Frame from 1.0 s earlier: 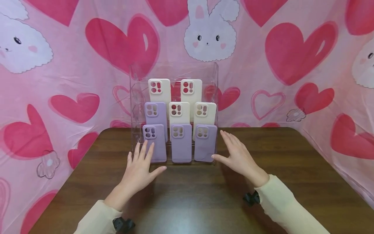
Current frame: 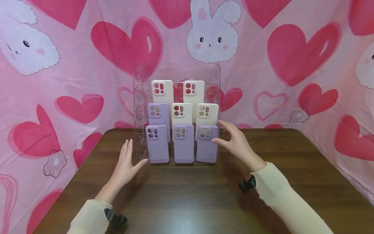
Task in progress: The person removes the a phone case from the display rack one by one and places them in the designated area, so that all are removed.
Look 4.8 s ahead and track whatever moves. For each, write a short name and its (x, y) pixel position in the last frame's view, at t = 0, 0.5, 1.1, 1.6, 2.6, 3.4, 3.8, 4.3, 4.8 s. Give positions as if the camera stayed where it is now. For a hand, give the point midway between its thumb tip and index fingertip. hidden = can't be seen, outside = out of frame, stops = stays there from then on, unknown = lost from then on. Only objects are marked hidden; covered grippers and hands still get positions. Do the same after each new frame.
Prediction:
purple phone case: (207, 144) (207, 144) (208, 144) (208, 145) (208, 138) (191, 143) (181, 151) (169, 164) (160, 179)
right hand: (216, 132) (216, 129) (217, 129) (218, 130) (219, 125) (202, 125) (191, 133) (179, 144) (169, 156)

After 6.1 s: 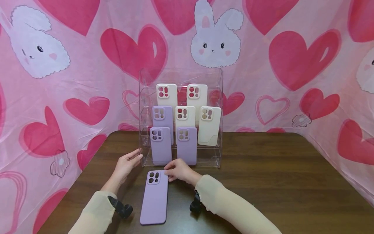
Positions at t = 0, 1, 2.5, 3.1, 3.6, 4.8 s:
right hand: (163, 175) (163, 178) (182, 140) (192, 129) (194, 130) (193, 133)

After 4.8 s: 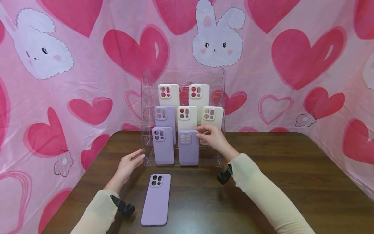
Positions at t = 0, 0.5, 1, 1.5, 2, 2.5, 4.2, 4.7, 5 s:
purple phone case: (189, 148) (190, 146) (190, 143) (189, 149) (188, 161) (185, 179) (183, 198) stops
right hand: (195, 133) (197, 132) (198, 128) (197, 134) (197, 144) (194, 158) (189, 177) stops

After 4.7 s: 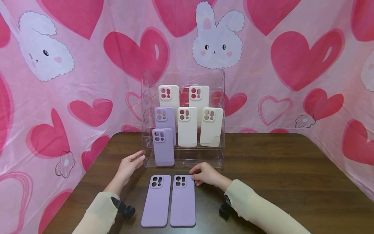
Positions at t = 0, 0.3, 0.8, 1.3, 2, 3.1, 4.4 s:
right hand: (189, 179) (189, 177) (189, 167) (187, 152) (176, 134) (168, 131) (170, 135)

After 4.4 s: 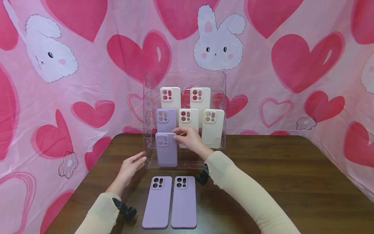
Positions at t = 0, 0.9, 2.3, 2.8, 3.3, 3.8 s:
purple phone case: (167, 150) (176, 151) (202, 170) (208, 184) (212, 195) (212, 198)
right hand: (172, 136) (183, 135) (212, 150) (215, 161) (216, 171) (216, 176)

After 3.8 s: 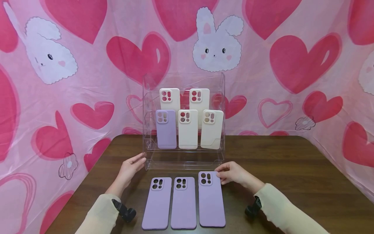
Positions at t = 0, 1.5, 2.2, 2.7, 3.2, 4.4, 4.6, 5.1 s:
right hand: (215, 176) (215, 180) (217, 164) (219, 142) (223, 119) (220, 116) stops

